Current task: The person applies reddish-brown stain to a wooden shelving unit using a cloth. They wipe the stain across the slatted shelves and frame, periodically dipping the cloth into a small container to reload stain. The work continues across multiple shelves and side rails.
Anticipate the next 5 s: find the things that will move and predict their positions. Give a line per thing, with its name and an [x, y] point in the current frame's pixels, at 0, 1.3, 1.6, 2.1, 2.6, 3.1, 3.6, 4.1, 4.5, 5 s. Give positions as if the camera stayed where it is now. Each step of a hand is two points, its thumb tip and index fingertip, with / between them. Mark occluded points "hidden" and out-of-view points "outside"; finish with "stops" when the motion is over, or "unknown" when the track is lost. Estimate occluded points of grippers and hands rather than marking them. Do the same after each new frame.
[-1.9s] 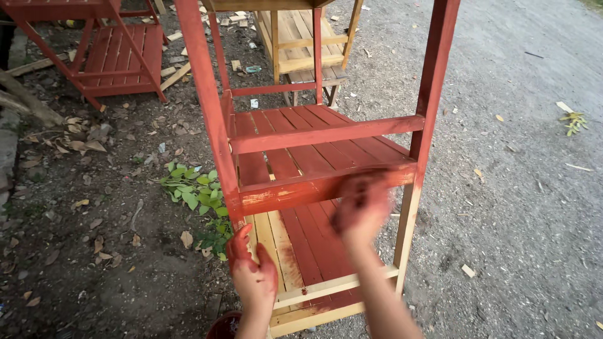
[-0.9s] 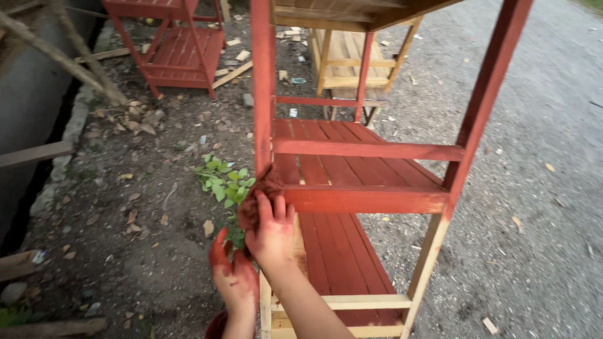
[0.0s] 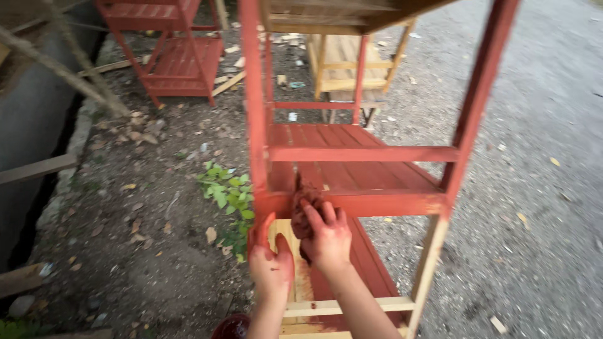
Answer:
red-stained cloth: [306, 209] [425, 217] [434, 225] [357, 219] [261, 211] [332, 245] [475, 177] [480, 164] [495, 175] [473, 144]
left hand: [279, 236]/[272, 215] [361, 250]/[358, 233] [366, 247]/[365, 229] [309, 257]/[306, 239] [226, 272]/[220, 255] [292, 252]/[287, 234] [396, 227]/[394, 212] [405, 223]/[401, 207] [398, 231]/[395, 215] [407, 220]/[401, 204]
right hand: [312, 232]/[304, 202] [414, 221]/[428, 203] [423, 225]/[437, 209] [345, 226]/[363, 203] [248, 232]/[251, 207] [334, 243]/[334, 223] [480, 175]/[491, 152] [437, 153]/[433, 130] [453, 159]/[447, 144] [461, 141]/[453, 119]

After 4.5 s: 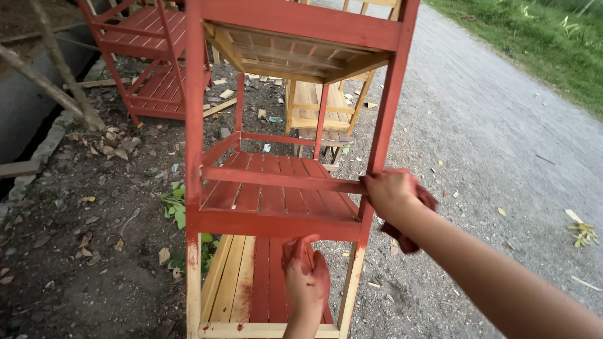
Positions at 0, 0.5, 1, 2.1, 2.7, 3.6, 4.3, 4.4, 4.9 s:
red-stained cloth: [407, 212] [384, 183] [387, 231] [384, 217] [417, 244] [365, 208] [347, 318] [345, 318] outside
left hand: [317, 253]/[315, 239] [325, 244]/[321, 229] [321, 245]/[318, 232] [333, 248]/[330, 234] [341, 227]/[338, 211] [324, 251]/[322, 239] [313, 325]/[315, 310] [310, 334]/[312, 319] outside
right hand: [374, 196]/[372, 182] [376, 180]/[371, 161] [374, 210]/[373, 192] [363, 199]/[364, 177] [411, 219]/[407, 209] [360, 213]/[370, 195] [339, 325]/[346, 308] [339, 324]/[346, 309] outside

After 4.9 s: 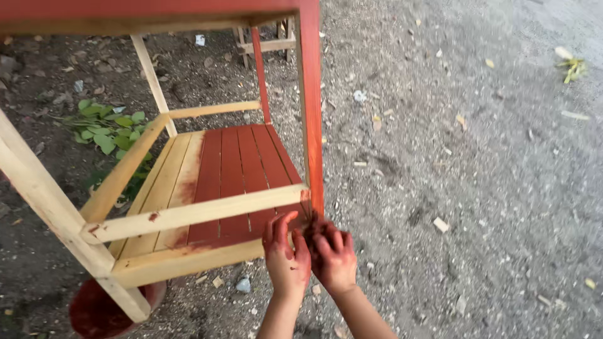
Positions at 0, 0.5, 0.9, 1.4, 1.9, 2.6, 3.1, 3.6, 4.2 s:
red-stained cloth: [320, 235] [329, 273] [326, 82] [302, 42] [317, 186] [328, 276] [327, 230] [282, 153] [271, 153]
left hand: [294, 233]/[293, 214] [291, 245]/[290, 226] [284, 166]/[282, 145] [265, 134]/[262, 110] [285, 189]/[284, 170] [287, 247]/[286, 229] [282, 216]/[278, 194] [287, 151]/[263, 120] [264, 133]/[281, 130]
right hand: [315, 249]/[314, 233] [331, 269]/[333, 256] [330, 87]/[346, 58] [304, 48]/[309, 14] [311, 199]/[315, 174] [325, 284]/[323, 268] [336, 231]/[340, 211] [298, 149]/[306, 128] [311, 122]/[312, 101]

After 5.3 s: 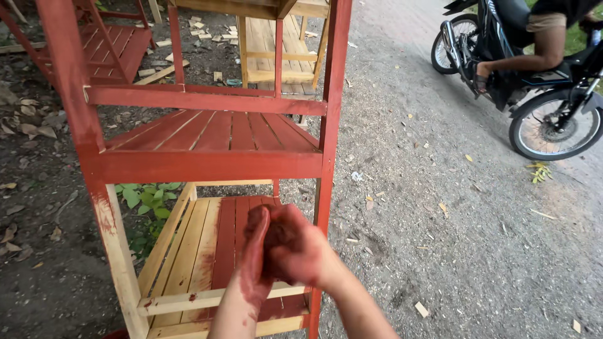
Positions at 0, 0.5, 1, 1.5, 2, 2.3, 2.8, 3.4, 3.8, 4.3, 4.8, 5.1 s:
red-stained cloth: [276, 235] [285, 243] [293, 256] [278, 249] [280, 246] [285, 249] [301, 197] [312, 201] [292, 202] [298, 262] [284, 277] [299, 280]
left hand: [264, 216]/[280, 217] [269, 219]/[289, 213] [268, 225]/[273, 222] [242, 232]/[269, 231] [274, 230]/[268, 231] [268, 231]/[278, 231] [318, 198]/[304, 193] [318, 203]/[316, 192] [307, 204]/[296, 209] [308, 271]/[303, 260] [298, 291]/[293, 283] [301, 286]/[301, 275]
right hand: [290, 248]/[280, 221] [316, 218]/[284, 220] [307, 222]/[292, 228] [308, 226]/[291, 228] [301, 223]/[289, 221] [311, 217]/[290, 223] [327, 236]/[331, 209] [321, 239]/[327, 205] [342, 231]/[349, 204] [353, 251]/[346, 222] [336, 263]/[331, 241] [333, 256]/[333, 240]

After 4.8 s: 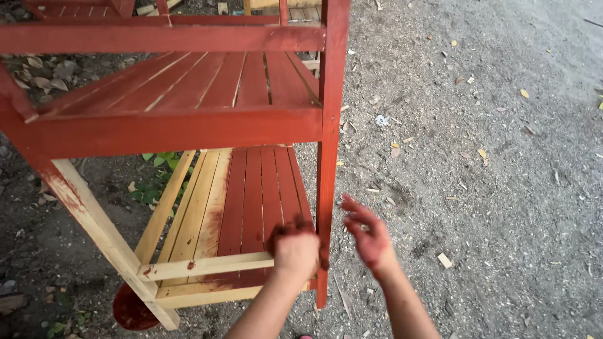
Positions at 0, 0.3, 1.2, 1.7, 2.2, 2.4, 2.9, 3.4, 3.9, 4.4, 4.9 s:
red-stained cloth: [294, 234] [308, 238] [373, 258] [364, 244] [319, 253] [302, 245] [235, 253] [235, 255] [323, 249] [334, 254] [356, 293]
left hand: [309, 248]/[304, 239] [310, 244]/[311, 232] [356, 229]/[341, 222] [340, 211]/[339, 206] [204, 263]/[194, 252] [163, 267]/[144, 254] [164, 255]/[147, 247] [151, 262]/[147, 249] [233, 271]/[229, 257] [272, 279]/[273, 271] [300, 280]/[302, 277]
right hand: [349, 222]/[344, 197] [346, 214]/[347, 196] [412, 247]/[369, 233] [391, 232]/[360, 219] [310, 239]/[321, 221] [283, 248]/[295, 233] [223, 260]/[220, 242] [224, 271]/[233, 262] [301, 242]/[312, 234] [323, 249]/[333, 230] [339, 274]/[345, 259]

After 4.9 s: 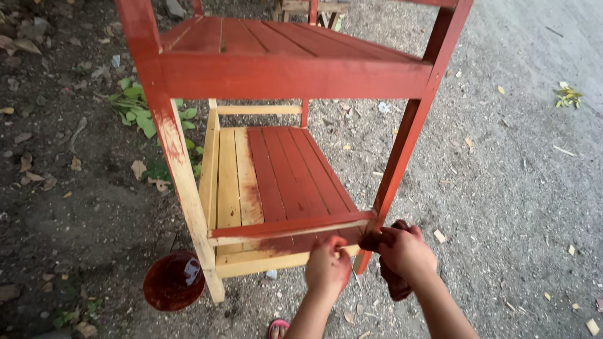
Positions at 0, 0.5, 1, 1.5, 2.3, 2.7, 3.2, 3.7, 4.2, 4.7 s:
red-stained cloth: [394, 259] [381, 238] [389, 242] [381, 271] [374, 265] [375, 278] [320, 250] [254, 224] [232, 145] [211, 165]
left hand: [343, 250]/[342, 248] [365, 194]/[365, 196] [376, 207]/[373, 203] [371, 235]/[367, 231] [370, 233]/[368, 223] [367, 247]/[368, 244] [299, 226]/[292, 221] [222, 190]/[228, 191] [184, 154]/[182, 148] [169, 170]/[182, 144]
right hand: [378, 243]/[380, 230] [398, 221]/[379, 222] [395, 230]/[377, 226] [382, 254]/[365, 251] [377, 247]/[367, 246] [379, 265]/[375, 249] [340, 228]/[324, 216] [277, 218]/[252, 187] [248, 137]/[234, 128] [201, 159]/[205, 139]

